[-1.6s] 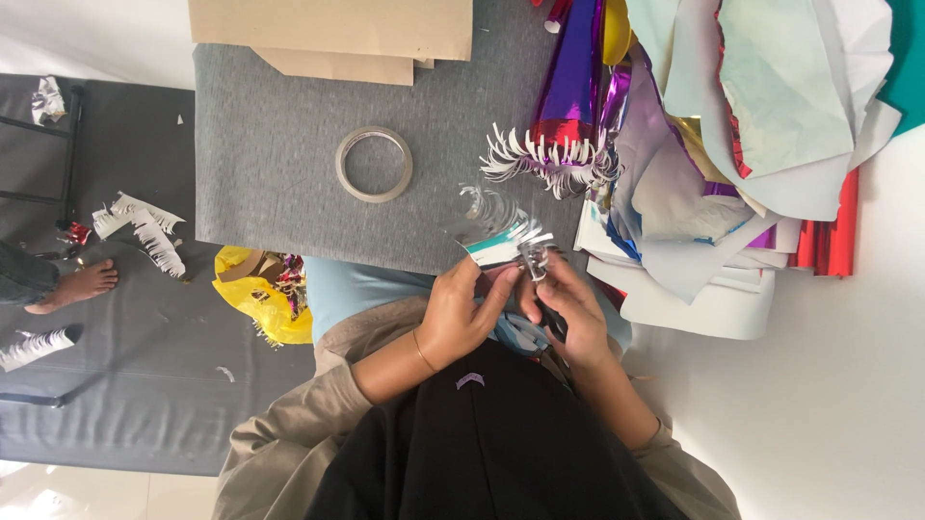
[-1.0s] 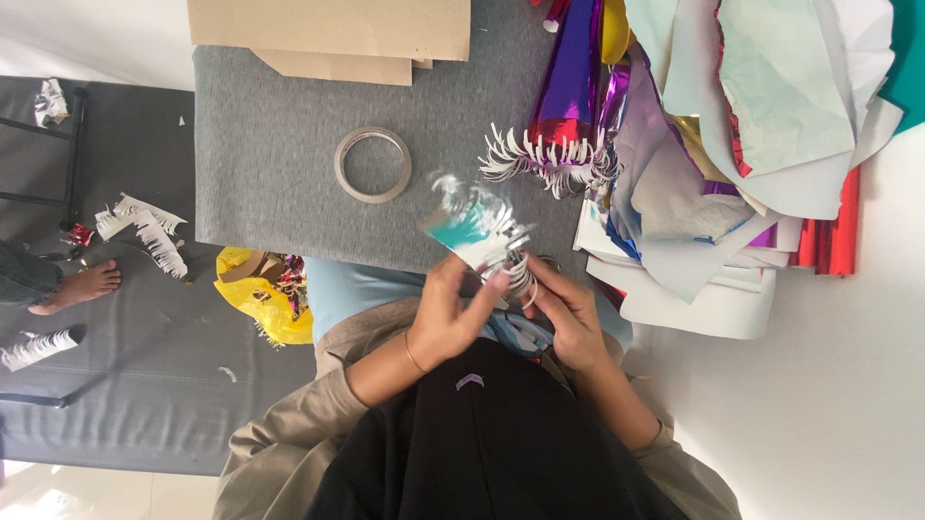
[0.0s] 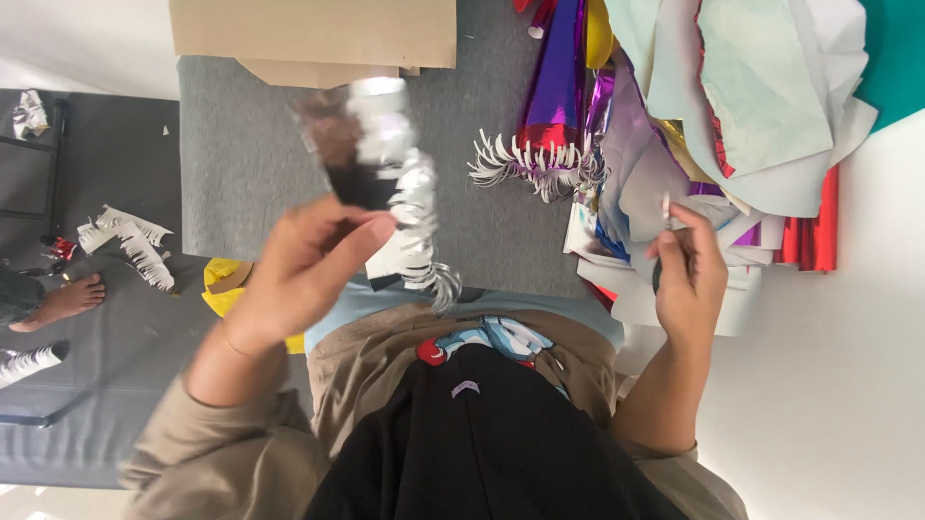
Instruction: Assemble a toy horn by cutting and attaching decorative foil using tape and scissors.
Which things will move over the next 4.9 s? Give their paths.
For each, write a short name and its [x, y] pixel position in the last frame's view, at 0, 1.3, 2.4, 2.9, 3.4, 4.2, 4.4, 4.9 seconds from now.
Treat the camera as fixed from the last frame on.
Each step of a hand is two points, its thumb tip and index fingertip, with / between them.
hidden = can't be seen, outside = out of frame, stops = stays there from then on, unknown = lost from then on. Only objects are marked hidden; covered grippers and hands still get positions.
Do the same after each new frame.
silver fringed foil strip: [390, 181] [414, 141] stops
black-handled scissors: [663, 246] [657, 195] [532, 224] stops
roll of clear tape: hidden [302, 146] [458, 225] [485, 238] [481, 263] [481, 277] stops
left hand: [376, 230]/[386, 225] [268, 127]/[260, 121] [417, 230]/[415, 206] [438, 234]/[449, 211] [464, 237]/[475, 257] [495, 264]/[486, 268] stops
right hand: [669, 236]/[666, 207] [657, 205]/[661, 174] [530, 251]/[524, 225] [505, 265]/[508, 247] [483, 292]/[484, 259] [497, 295]/[492, 302] stops

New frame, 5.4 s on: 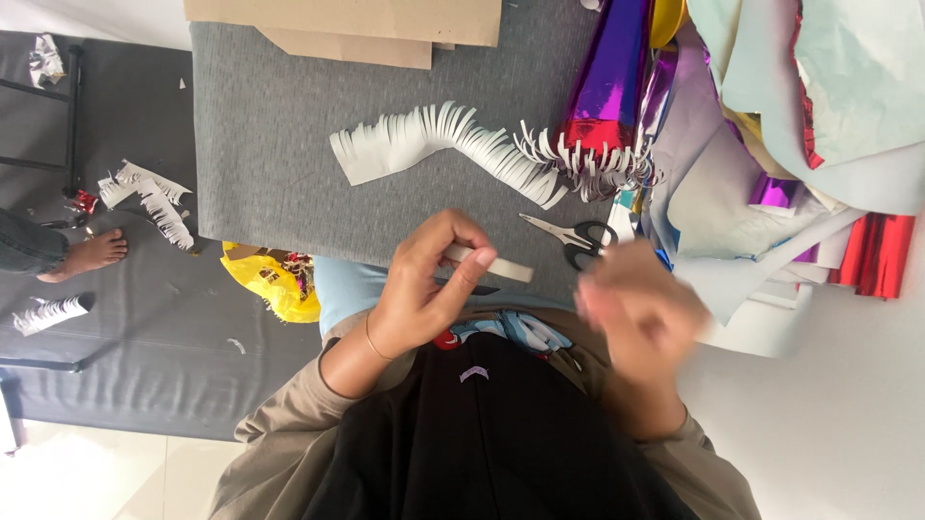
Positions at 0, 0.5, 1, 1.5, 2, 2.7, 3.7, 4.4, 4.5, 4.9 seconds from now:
roll of clear tape: [487, 264] [490, 249] [471, 232] [466, 228] [452, 229] [448, 230] [455, 237] stops
left hand: [490, 251]/[490, 256] [467, 260]/[484, 239] [471, 283]/[476, 263] [463, 278]/[468, 261] [474, 274]/[470, 259] [488, 283]/[491, 272] [489, 277]/[489, 266] [495, 273]/[494, 266] stops
right hand: [586, 290]/[583, 293] [586, 496]/[591, 512] [615, 341]/[608, 351] [582, 316]/[581, 309] [515, 262]/[519, 247] [510, 252]/[510, 257] [514, 258]/[511, 261] [513, 254]/[510, 262] [512, 251]/[510, 259] [517, 242]/[517, 251]

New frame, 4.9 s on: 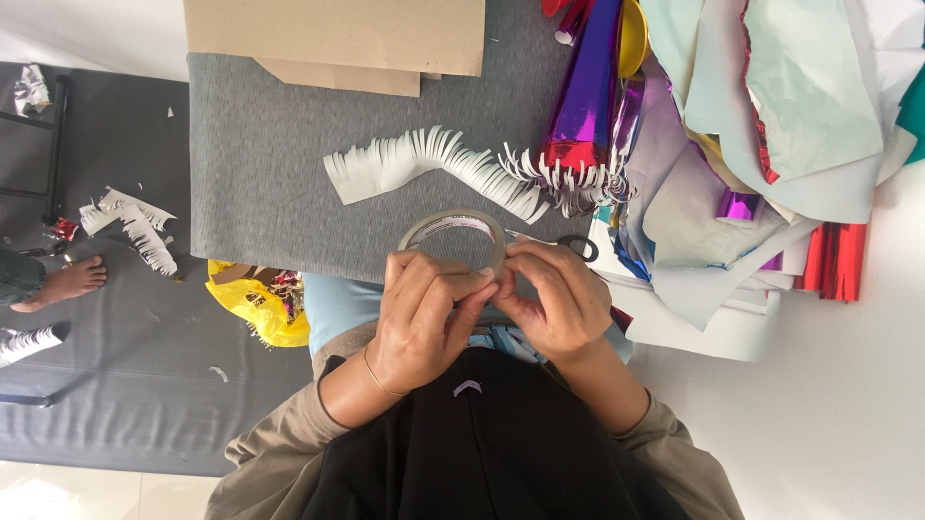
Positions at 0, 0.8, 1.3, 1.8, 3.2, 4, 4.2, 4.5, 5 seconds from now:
roll of clear tape: [452, 251] [455, 259] [468, 261] [478, 267] [506, 247] [489, 274] stops
left hand: [490, 282]/[489, 273] [488, 291]/[491, 293] [502, 290]/[503, 292] [509, 291]/[512, 293] [496, 268]/[489, 254] [476, 281]/[480, 272] [485, 277]/[480, 268] [499, 294]/[495, 270] [494, 289]/[494, 261]
right hand: [507, 254]/[506, 262] [494, 292]/[491, 280] [508, 290]/[496, 281] [525, 292]/[505, 282] [506, 282]/[506, 269] [480, 296]/[488, 261] [479, 310]/[489, 263] [503, 340]/[523, 241] [577, 269]/[573, 261]

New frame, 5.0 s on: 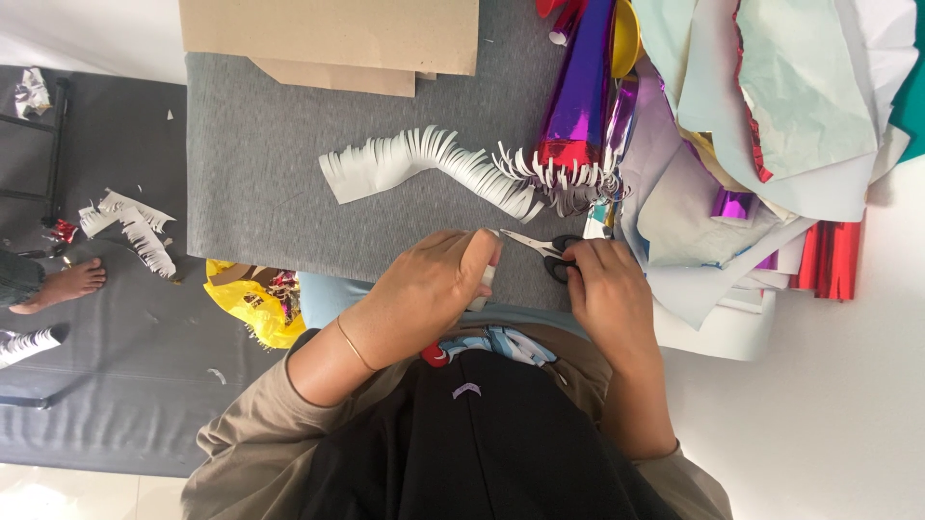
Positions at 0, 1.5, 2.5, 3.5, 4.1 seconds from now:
silver fringed foil strip: [428, 152] [428, 152] [424, 154] [491, 218] [475, 176]
black-handled scissors: [551, 250] [557, 275] hidden [584, 326] [584, 326]
roll of clear tape: [484, 276] [469, 267] [444, 281] stops
left hand: [488, 286]/[488, 258] [468, 281]/[470, 233] [417, 245]/[378, 172] [499, 182]/[527, 62] [508, 143]/outside
right hand: [572, 267]/[568, 260] [563, 308]/[560, 252] [518, 227]/[523, 221] [617, 89]/[625, 82] [547, 134]/[591, 74]

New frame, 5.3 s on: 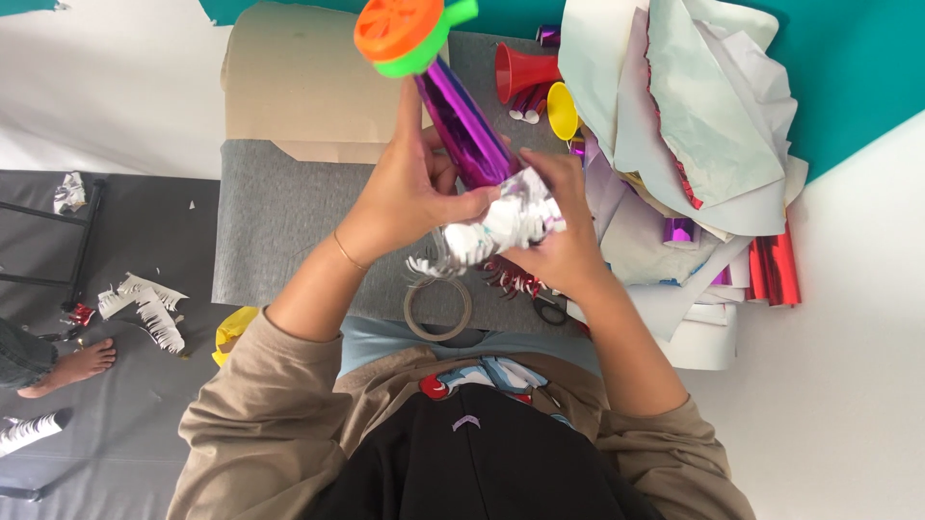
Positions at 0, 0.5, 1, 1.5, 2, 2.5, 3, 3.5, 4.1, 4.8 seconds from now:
silver fringed foil strip: [494, 225] [488, 295] [481, 291] [479, 278] [477, 258] [479, 250] [487, 258] [489, 265] [480, 267] [491, 253]
purple toy horn with orange and green top: [470, 137] [484, 211] [475, 206] [462, 193] [446, 168] [441, 156] [466, 168] [482, 181] [481, 184] [470, 179]
left hand: [494, 190]/[420, 55] [499, 257]/[520, 194] [491, 258]/[515, 185] [489, 246]/[449, 89] [484, 212]/[471, 119] [468, 174]/[470, 148] [472, 158]/[488, 148] [487, 179]/[495, 143] [501, 237]/[490, 139] [502, 216]/[483, 158]
right hand: [485, 238]/[523, 158] [562, 92]/[543, 65] [521, 95]/[526, 94] [597, 67]/[597, 66] [507, 207]/[550, 129] [499, 220]/[555, 129] [496, 232]/[554, 120] [499, 232]/[557, 123] [500, 240]/[565, 133] [539, 227]/[551, 218]

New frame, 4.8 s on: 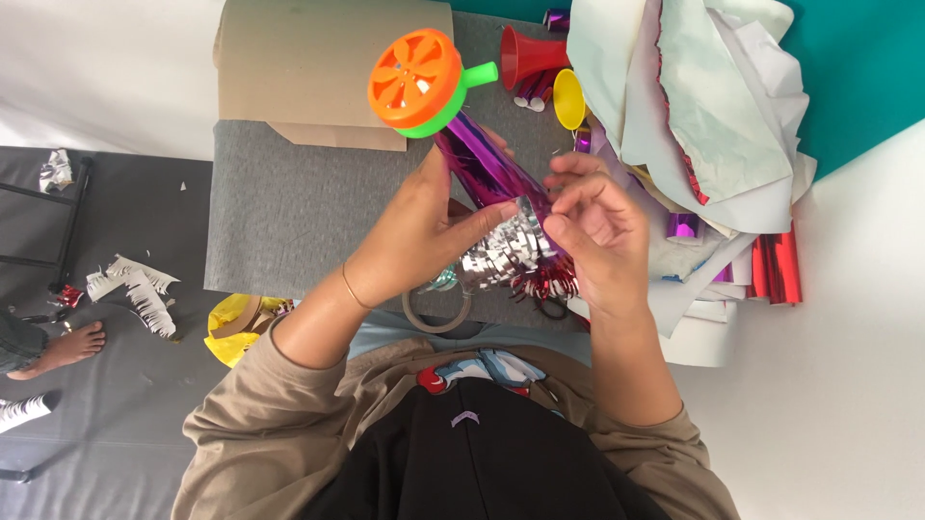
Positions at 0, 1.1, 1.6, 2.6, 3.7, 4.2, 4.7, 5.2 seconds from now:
silver fringed foil strip: [499, 248] [502, 257] [512, 256] [508, 273] [526, 258] [531, 283] [538, 287] [535, 290]
purple toy horn with orange and green top: [480, 170] [487, 179] [487, 180] [500, 185] [519, 174] [528, 198] [522, 205] [514, 205]
left hand: [509, 208]/[491, 146] [517, 213]/[509, 163] [509, 197]/[505, 150] [524, 212]/[516, 189] [516, 259]/[489, 207] [509, 249]/[506, 250] [505, 253]/[503, 246] [499, 245]/[492, 234]
right hand: [546, 221]/[559, 212] [526, 198]/[545, 189] [525, 193]/[549, 179] [522, 217]/[529, 175] [581, 248]/[542, 186] [596, 256]/[535, 202] [589, 266]/[527, 214] [582, 269]/[520, 214]

